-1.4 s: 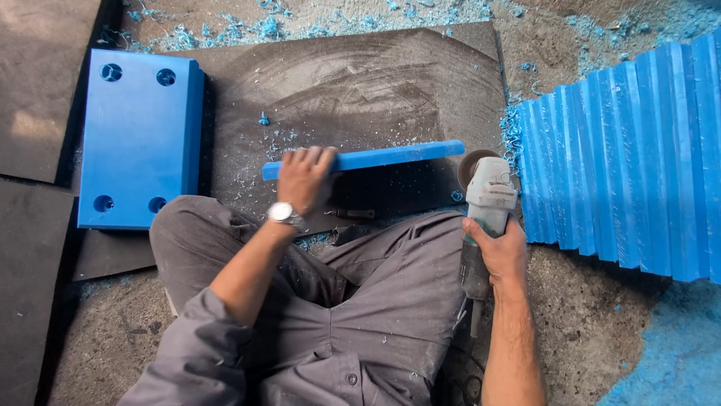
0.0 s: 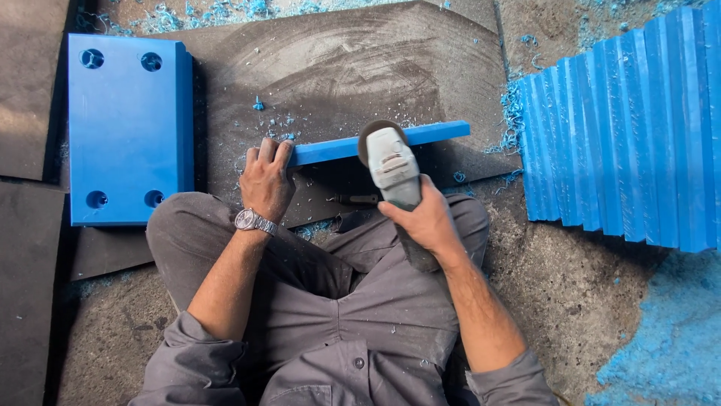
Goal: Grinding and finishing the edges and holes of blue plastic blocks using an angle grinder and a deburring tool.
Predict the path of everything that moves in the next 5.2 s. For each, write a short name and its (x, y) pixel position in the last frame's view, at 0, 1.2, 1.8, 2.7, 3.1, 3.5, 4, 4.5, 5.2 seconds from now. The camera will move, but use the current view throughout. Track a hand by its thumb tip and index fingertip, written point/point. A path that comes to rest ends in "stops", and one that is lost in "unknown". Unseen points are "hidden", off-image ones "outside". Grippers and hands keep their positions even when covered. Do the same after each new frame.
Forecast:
blue plastic block with four holes: (366, 145) (369, 143) (373, 145) (367, 148) (371, 153) (372, 150) (348, 133) (367, 155) (363, 162)
gray and green angle grinder: (401, 194) (328, 201) (323, 204) (313, 226) (412, 214) (529, 203) (511, 267) (494, 247) (489, 236)
left hand: (284, 166)/(289, 139) (284, 173)/(283, 147) (289, 176)/(284, 146) (294, 172)/(282, 152) (283, 181)/(287, 152) (285, 172)/(284, 150) (391, 131)/(385, 101) (364, 169)/(368, 138) (328, 183)/(320, 164)
right hand: (379, 206)/(399, 182) (309, 221)/(331, 190) (302, 225)/(324, 193) (296, 240)/(314, 214) (397, 217)/(406, 205) (525, 184)/(520, 185) (501, 263)/(504, 251) (472, 254)/(480, 236) (464, 249)/(480, 224)

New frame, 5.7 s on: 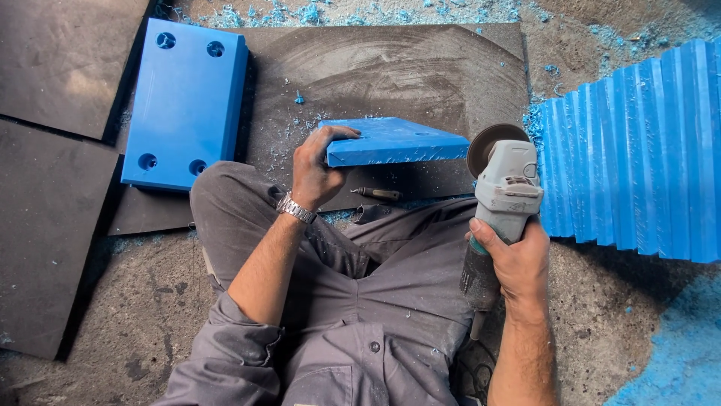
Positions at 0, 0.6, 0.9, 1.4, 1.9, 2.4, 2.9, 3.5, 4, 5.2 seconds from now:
blue plastic block with four holes: (391, 141) (385, 140) (386, 141) (383, 138) (388, 140) (383, 139) (381, 142) (382, 148) (383, 150) (456, 130)
gray and green angle grinder: (499, 217) (436, 215) (488, 222) (438, 223) (385, 221) (440, 229) (437, 231) (443, 266) (417, 262) (552, 322)
left hand: (354, 157)/(353, 135) (353, 157)/(352, 138) (351, 157)/(352, 138) (352, 162)/(349, 136) (359, 164)/(350, 139) (349, 166)/(352, 141) (345, 170)/(351, 143) (365, 180)/(353, 150) (369, 184)/(354, 153) (442, 147)/(483, 116)
right hand: (475, 223)/(493, 204) (409, 236)/(438, 206) (462, 226)/(478, 217) (406, 242)/(436, 211) (366, 248)/(395, 208) (419, 246)/(448, 217) (410, 250)/(436, 215) (433, 294)/(438, 261) (403, 291)/(409, 257) (551, 330)/(548, 308)

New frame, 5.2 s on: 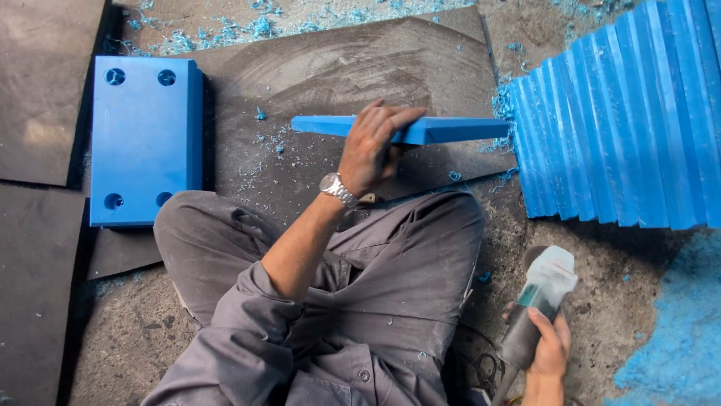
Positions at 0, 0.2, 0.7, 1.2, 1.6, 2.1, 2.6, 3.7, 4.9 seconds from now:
blue plastic block with four holes: (400, 129) (406, 127) (319, 123) (346, 150) (365, 158) (279, 134) (329, 146) (281, 130) (281, 130)
gray and green angle grinder: (537, 302) (523, 303) (513, 286) (508, 293) (517, 283) (506, 285) stops
small hand deburring tool: (364, 198) (364, 198) (364, 198) (364, 198) (364, 198) (355, 194) (351, 221) (326, 167) (300, 123)
left hand: (391, 148)/(420, 112) (349, 140)/(340, 93) (260, 124)/(195, 127) (281, 136)/(258, 128) (280, 150)/(283, 151) (261, 169)/(220, 166) (311, 172)/(285, 162) (316, 194)/(274, 152) (315, 189)/(269, 145)
right hand: (537, 310)/(534, 288) (500, 305)/(547, 298) (488, 299)/(529, 285) (487, 298)/(522, 302) (493, 287)/(527, 299) (371, 201)/(378, 188) (362, 225)/(355, 209) (314, 172)/(327, 172) (288, 130)/(297, 123)

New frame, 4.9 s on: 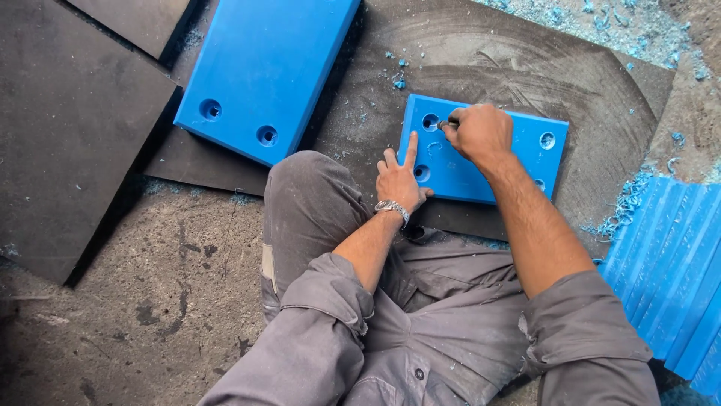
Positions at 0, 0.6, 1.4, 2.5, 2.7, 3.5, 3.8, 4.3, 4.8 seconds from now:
small hand deburring tool: (453, 122) (458, 127) (468, 125) (522, 212) (524, 200) (539, 197) (545, 196) (526, 149) (528, 171)
left hand: (429, 198)/(413, 130) (429, 197)/(413, 130) (430, 199)/(416, 131) (429, 198)/(460, 181) stops
right hand: (442, 127)/(454, 123) (444, 133)/(456, 136) (458, 127)/(478, 126) (507, 212)/(513, 204) (507, 203)/(514, 199) (501, 196)/(512, 194) (521, 202)/(531, 201) (510, 151)/(522, 150) (513, 170)/(523, 177)

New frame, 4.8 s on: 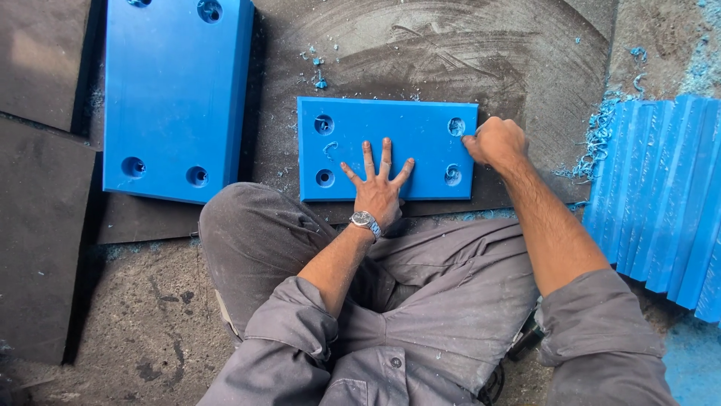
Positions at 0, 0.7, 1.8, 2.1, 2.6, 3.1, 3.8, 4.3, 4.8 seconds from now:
blue plastic block with four holes: (386, 149) (386, 149) (463, 167) (459, 134) (447, 178) (414, 191) (135, 130) (158, 112) (153, 105)
small hand deburring tool: (473, 138) (481, 130) (560, 183) (549, 152) (534, 222) (499, 241) (326, 231) (359, 229) (361, 235)
left hand: (389, 191)/(413, 161) (388, 202)/(411, 162) (311, 136)/(318, 127) (350, 146)/(352, 145) (343, 139)/(350, 145) (329, 259)/(312, 212) (152, 197)/(154, 189) (176, 177)/(183, 167) (162, 204)/(169, 199)
right hand: (464, 137)/(477, 142) (477, 128)/(495, 144) (526, 196)/(535, 177) (523, 154)/(528, 158) (533, 224)/(540, 192) (490, 214)/(510, 202) (332, 206)/(343, 182) (360, 218)/(372, 204) (358, 224)/(370, 212)

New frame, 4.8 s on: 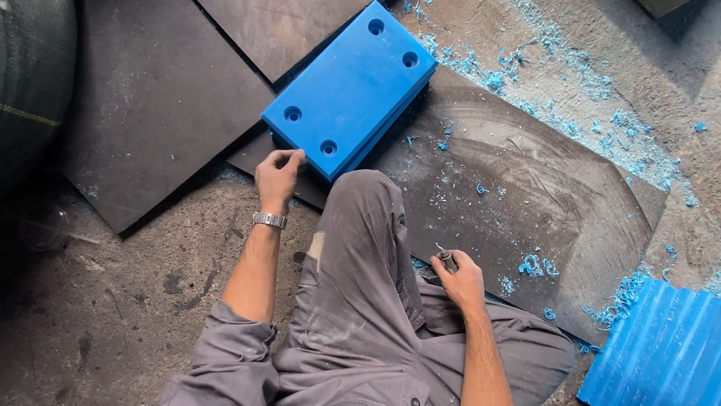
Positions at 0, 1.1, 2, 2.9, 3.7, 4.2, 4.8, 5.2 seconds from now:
blue plastic block with four holes: (350, 89) (358, 85) (390, 94) stops
small hand deburring tool: (447, 261) (446, 264) (455, 255) (493, 273) stops
blue plastic block with four holes: hidden hidden hidden outside outside (524, 249) (528, 238) (523, 227)
left hand: (301, 153)/(299, 155) (300, 118)/(291, 85) (434, 144)/(435, 125) (536, 297)/(540, 283) (574, 289)/(570, 277) (459, 185)/(471, 191) (490, 204)/(466, 171) (494, 192)/(466, 163)
right hand: (433, 258)/(443, 255) (431, 264)/(439, 265) (452, 266)/(458, 252) outside outside (569, 307)/(575, 278) (560, 405)/outside outside

